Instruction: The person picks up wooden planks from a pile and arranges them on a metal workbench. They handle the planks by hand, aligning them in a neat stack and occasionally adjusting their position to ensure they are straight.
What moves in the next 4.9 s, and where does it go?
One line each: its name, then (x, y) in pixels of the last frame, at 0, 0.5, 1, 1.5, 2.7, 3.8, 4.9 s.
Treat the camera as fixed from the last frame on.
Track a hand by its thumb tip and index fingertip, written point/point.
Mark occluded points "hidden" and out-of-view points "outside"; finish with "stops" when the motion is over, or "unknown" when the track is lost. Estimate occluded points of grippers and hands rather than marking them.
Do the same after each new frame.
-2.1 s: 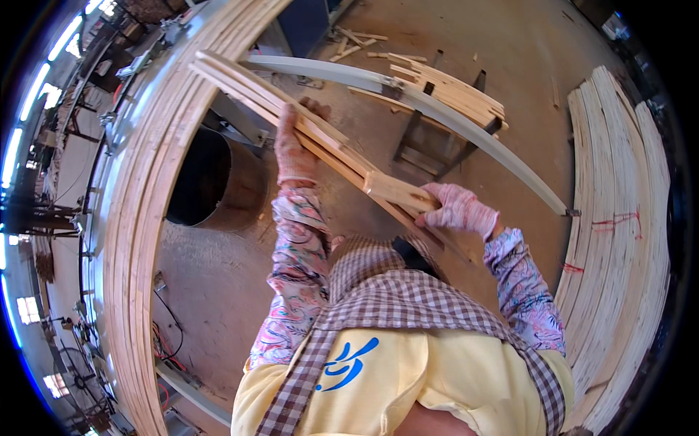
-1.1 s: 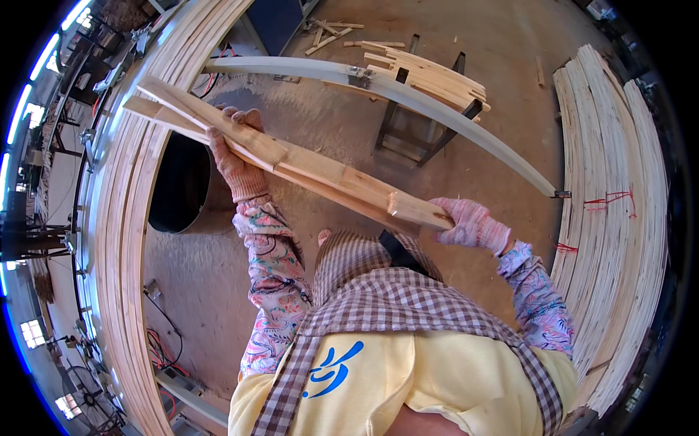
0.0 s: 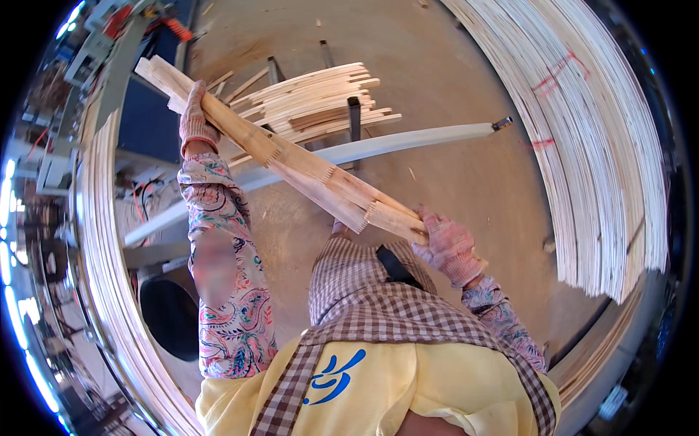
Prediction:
bundle of short wooden slats: (278, 155) (315, 130) (323, 159) (359, 91) (437, 86) (423, 74) (433, 135)
left hand: (201, 83)/(205, 93) (290, 54)/(249, 62) (282, 93)/(267, 98) (352, 35)/(342, 37) (455, 152)/(444, 123) (441, 91)/(426, 74) (437, 91)/(437, 90)
right hand: (415, 244)/(417, 207) (396, 248)/(407, 226) (385, 248)/(393, 232) (459, 233)/(475, 219) (441, 171)/(469, 148) (446, 151)/(450, 123) (448, 98)/(464, 121)

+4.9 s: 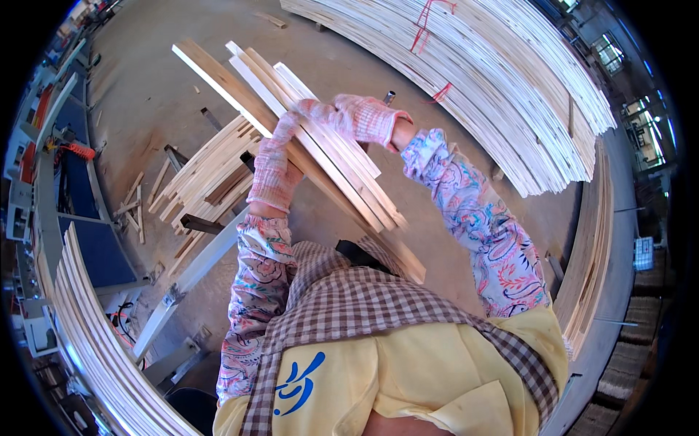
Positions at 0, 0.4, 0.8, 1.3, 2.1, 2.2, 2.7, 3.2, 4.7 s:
bundle of short wooden slats: (311, 153) (284, 162) (253, 151) (187, 146) (199, 145) (207, 142) (208, 173) (211, 198) hidden
small bunch of finger-jointed slats: hidden hidden hidden hidden (234, 182) (243, 183) (233, 204) (230, 221) (183, 90)
left hand: (293, 114)/(298, 110) (275, 144)/(283, 141) (256, 146)/(262, 137) (189, 135)/(197, 136) (227, 188)/(223, 177) (237, 183)/(234, 177) (235, 203)/(235, 206) (235, 232)/(224, 225) (191, 99)/(195, 96)
right hand: (304, 114)/(336, 123) (302, 157)/(309, 132) (275, 165)/(272, 121) (227, 159)/(192, 113) (235, 134)/(209, 116) (244, 131)/(217, 113) (235, 162)/(213, 148) (245, 199)/(218, 189) (173, 92)/(179, 66)

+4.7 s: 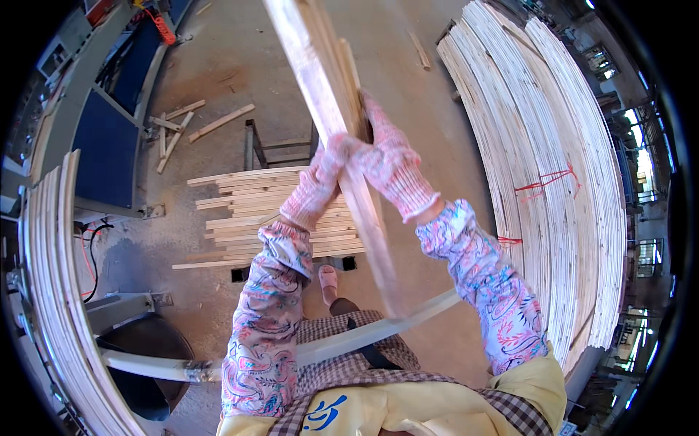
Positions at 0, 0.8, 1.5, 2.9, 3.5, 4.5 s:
small bunch of finger-jointed slats: (344, 136) (344, 238) (236, 226) (239, 239) (248, 245) (251, 253)
single wooden slat: hidden hidden (208, 208) (287, 213) (276, 197) (308, 185)
left hand: (347, 161)/(344, 142) (305, 256)/(325, 223) (254, 227)/(248, 224) (234, 222)/(228, 225) (229, 226)/(228, 235) (224, 229)/(219, 239)
right hand: (340, 145)/(364, 98) (366, 204)/(320, 202) (289, 254)/(269, 205) (272, 220)/(269, 211) (335, 207)/(330, 195) (370, 218)/(365, 202)

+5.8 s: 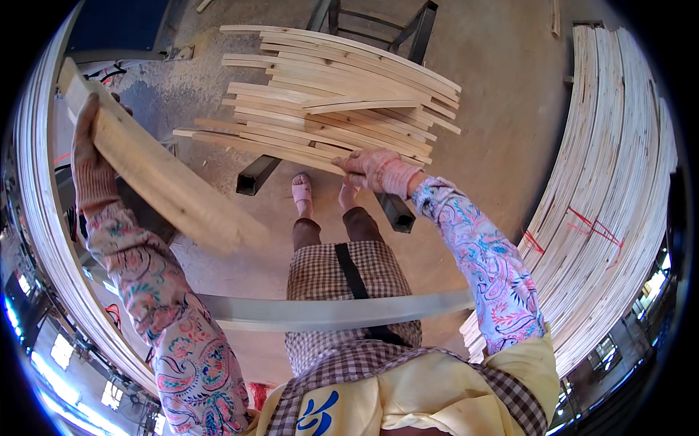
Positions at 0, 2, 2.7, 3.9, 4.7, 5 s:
small bunch of finger-jointed slats: (153, 169) (273, 225) (288, 192) (303, 199) (239, 278) (312, 267)
left hand: (97, 97)/(114, 94) (278, 73)/(286, 77) (293, 62)/(283, 70) (309, 51)/(319, 58) (329, 187)/(333, 112) (434, 203)/(399, 126)
right hand: (351, 175)/(342, 159) (292, 151)/(285, 162) (325, 159)/(348, 102) (343, 123)/(338, 98) (343, 181)/(342, 112) (397, 251)/(455, 154)

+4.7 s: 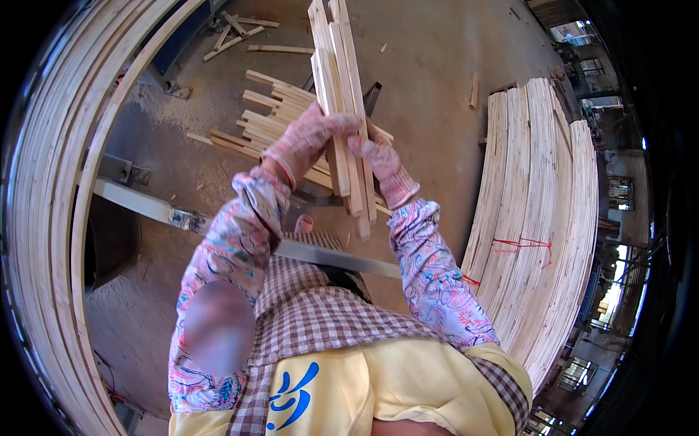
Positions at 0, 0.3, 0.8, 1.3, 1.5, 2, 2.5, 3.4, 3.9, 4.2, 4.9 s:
small bunch of finger-jointed slats: (344, 114) (371, 115) (341, 115) (323, 143) (328, 147) (322, 149) (322, 149) hidden hidden hidden hidden
long wooden plank: hidden hidden hidden hidden hidden hidden hidden (116, 382) (138, 416) (131, 414) (138, 429)
left hand: (358, 120)/(352, 106) (396, 144)/(374, 124) (370, 211)/(359, 180) (346, 216)/(332, 195) (341, 218)/(329, 195) (337, 219)/(328, 197) (332, 216)/(323, 196) (193, 325)/(157, 321) (131, 424)/outside (122, 420)/(132, 432) (137, 428)/(126, 425)
right hand: (351, 138)/(348, 114) (380, 173)/(401, 131) (371, 162)/(370, 127) (312, 181)/(308, 154) (307, 182)/(307, 168) (314, 162)/(313, 155) (305, 164)/(306, 157) (192, 251)/(173, 238) (117, 318)/(93, 317) (109, 324)/(89, 332) (112, 384)/(103, 386)

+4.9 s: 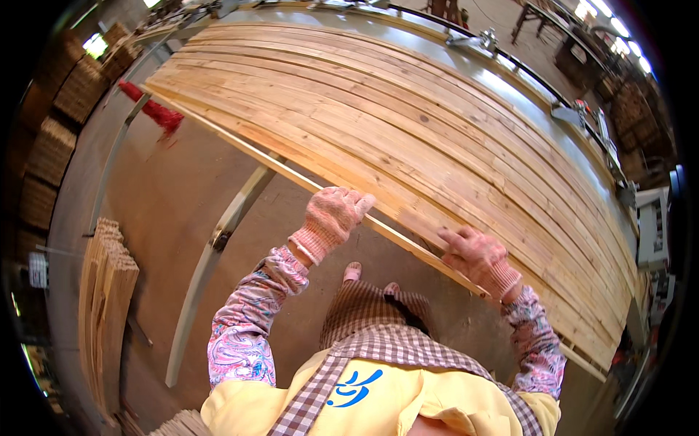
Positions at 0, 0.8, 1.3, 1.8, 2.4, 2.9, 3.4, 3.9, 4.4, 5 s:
long wooden plank: (358, 216) (356, 212) (307, 197) (299, 185) (296, 182) (293, 180) (289, 181) (291, 182) (298, 184) (329, 197)
long wooden plank: (377, 204) (371, 204) (308, 182) (302, 176) (299, 174) (295, 170) (288, 169) (289, 169) (297, 170) (336, 185)
long wooden plank: (382, 192) (382, 192) (330, 164) (319, 160) (320, 158) (320, 154) (301, 161) (301, 166) (308, 166) (343, 179)
long wooden plank: hidden hidden hidden (310, 129) (310, 129) (310, 129) (310, 129) (313, 126) (334, 121) (383, 134)
left hand: (358, 212)/(370, 198) (362, 205)/(371, 196) (358, 214)/(360, 208) (360, 225)/(364, 180) (359, 228)/(368, 178) (360, 224)/(381, 172) (361, 230)/(383, 179) (360, 237)/(371, 199) (363, 240)/(372, 203) (388, 181)/(380, 151)
right hand: (450, 262)/(448, 234) (437, 219)/(431, 191) (423, 231)/(413, 209) (424, 242)/(412, 210) (420, 250)/(413, 210) (423, 235)/(421, 209) (415, 246)/(411, 223) (428, 207)/(423, 184) (434, 199)/(430, 171) (428, 188)/(422, 164)

